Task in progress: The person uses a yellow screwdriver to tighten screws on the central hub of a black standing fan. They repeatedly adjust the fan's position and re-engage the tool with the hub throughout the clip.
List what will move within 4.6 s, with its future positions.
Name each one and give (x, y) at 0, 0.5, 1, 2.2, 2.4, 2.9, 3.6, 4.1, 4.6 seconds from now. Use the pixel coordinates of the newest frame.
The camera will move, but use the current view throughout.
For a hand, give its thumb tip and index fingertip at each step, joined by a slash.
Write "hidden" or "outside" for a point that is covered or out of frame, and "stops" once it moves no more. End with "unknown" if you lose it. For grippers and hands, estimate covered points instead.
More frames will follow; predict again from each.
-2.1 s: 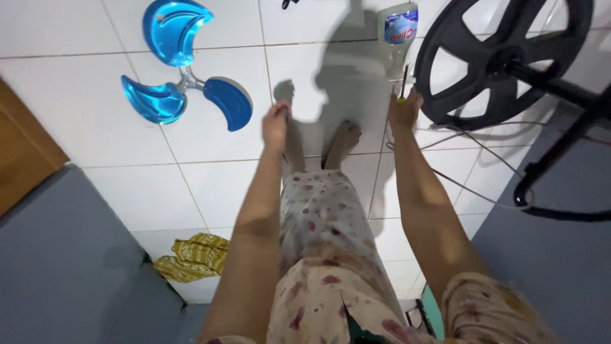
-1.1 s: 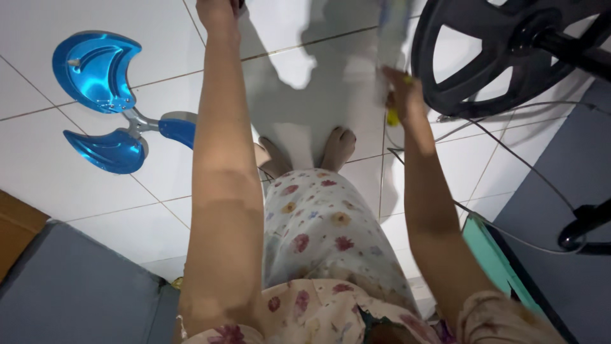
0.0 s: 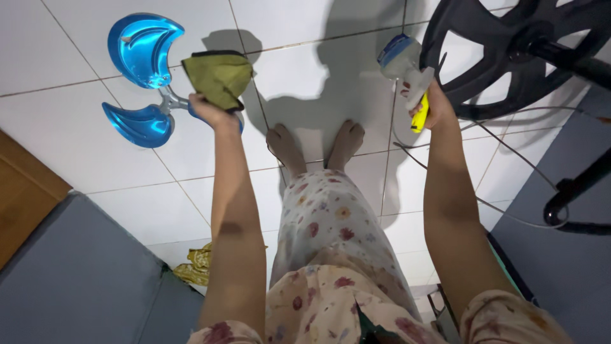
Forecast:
yellow-handled screwdriver: (423, 105) (428, 111) (426, 72) outside (408, 5) outside (341, 58) (496, 203) outside
clear spray bottle with blue label: (404, 67) (362, 128) (362, 128) (362, 128) (362, 128) (362, 128) hidden hidden hidden
yellow and dark gray cloth: (219, 78) (223, 50) (234, 78) stops
left hand: (197, 92)/(204, 81) (219, 65)/(204, 62) (247, 91)/(249, 84) (292, 18)/(295, 15) (298, 11)/(300, 11) outside (311, 58)/(314, 48) (398, 137)/(399, 124) outside
right hand: (426, 70)/(409, 85) (435, 79)/(432, 76) (402, 68)/(412, 58) outside outside outside (323, 49)/(324, 44) (474, 211)/(490, 142) unknown

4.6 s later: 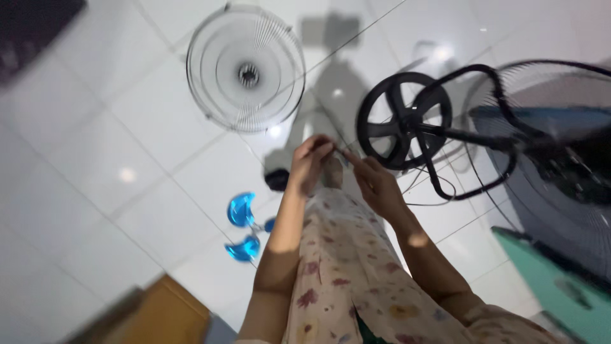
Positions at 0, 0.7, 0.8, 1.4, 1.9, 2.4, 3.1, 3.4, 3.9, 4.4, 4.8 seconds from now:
yellow-handled screwdriver: (351, 159) (391, 55) (399, 47) (403, 30) (383, 2) outside outside outside outside outside outside
left hand: (329, 147)/(330, 140) (364, 41)/(369, 39) (378, 32)/(382, 29) outside outside outside outside outside outside outside outside
right hand: (356, 173)/(347, 150) (394, 79)/(394, 49) (400, 70)/(404, 42) (401, 32)/(409, 20) outside outside outside outside outside outside outside

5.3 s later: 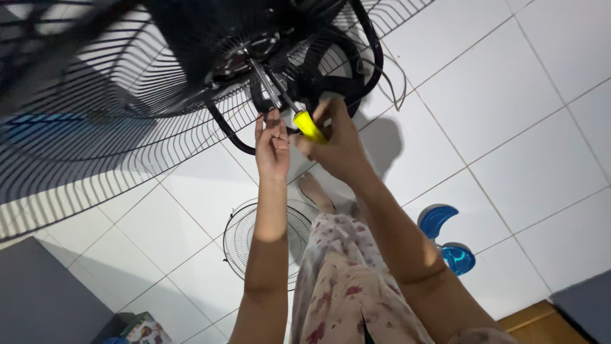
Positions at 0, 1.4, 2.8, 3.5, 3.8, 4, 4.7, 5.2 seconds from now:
yellow-handled screwdriver: (302, 119) (326, 112) (368, 114) (380, 113) (379, 106) (380, 102) (376, 99) (374, 106)
black standing fan: (248, 55) (248, 55) (331, 54) (342, 53) (338, 52) (338, 50) (331, 47) (331, 47)
left hand: (273, 129)/(263, 113) (279, 130)/(274, 124) (266, 100)/(262, 54) (276, 107)/(274, 64) (274, 108)/(275, 66) (266, 116)/(274, 69) (257, 107)/(262, 60) (259, 99)/(260, 57)
right hand: (297, 136)/(318, 120) (320, 117)/(331, 114) (356, 119)/(372, 115) (368, 111)/(372, 111) (370, 107)/(381, 107) (373, 94)/(368, 109) (365, 103)/(380, 103) (376, 93)/(366, 110)

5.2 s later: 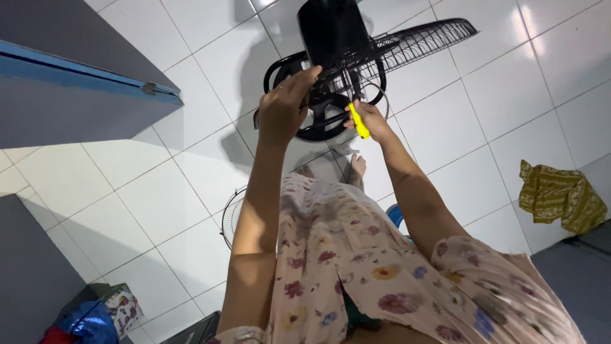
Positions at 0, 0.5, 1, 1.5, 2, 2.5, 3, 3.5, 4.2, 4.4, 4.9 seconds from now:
right hand: (357, 100)/(347, 110) (346, 105)/(350, 106) (344, 107)/(355, 95) (353, 103)/(349, 107) (350, 111)/(352, 110) (345, 113)/(357, 110) (354, 104)/(344, 112) (349, 106)/(357, 109) (344, 105)/(356, 100) (346, 105)/(348, 104) (350, 103)/(347, 100)

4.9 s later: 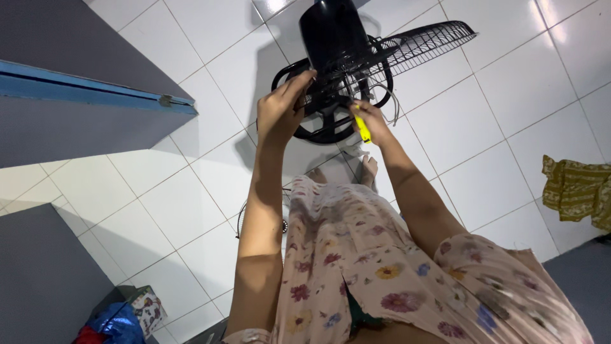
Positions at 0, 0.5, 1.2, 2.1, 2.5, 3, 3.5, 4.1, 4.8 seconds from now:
yellow-handled screwdriver: (358, 117) (355, 114) (352, 117) (331, 116) (332, 115) (333, 113) (336, 108) stops
black standing fan: (345, 67) (343, 68) (338, 67) (337, 78) (336, 77) (332, 77) (335, 65) stops
left hand: (301, 91)/(313, 71) (301, 94)/(313, 74) (292, 92)/(305, 68) (299, 83)/(309, 65) (297, 85)/(308, 64) (293, 95)/(287, 62) (256, 110)/(261, 88) stops
right hand: (354, 108)/(351, 105) (355, 102)/(348, 107) (345, 117)/(345, 107) (328, 121)/(329, 100) (328, 120)/(329, 100) (331, 110)/(328, 100) (329, 104)/(327, 110) (331, 109)/(339, 110) (328, 109)/(335, 109)

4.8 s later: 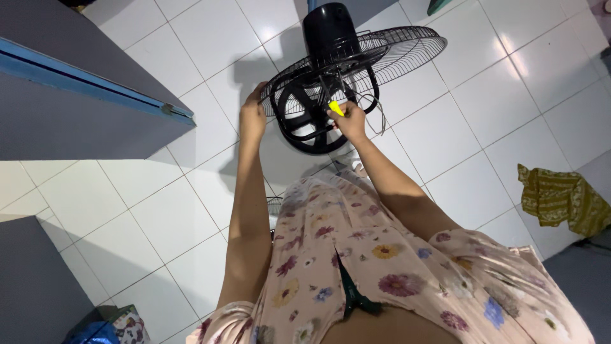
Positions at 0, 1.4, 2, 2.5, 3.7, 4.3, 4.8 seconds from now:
right hand: (329, 110)/(335, 111) (331, 103)/(330, 110) (335, 96)/(325, 106) (329, 108)/(337, 109) (334, 102)/(328, 110) (325, 108)/(336, 104) (334, 98)/(326, 108)

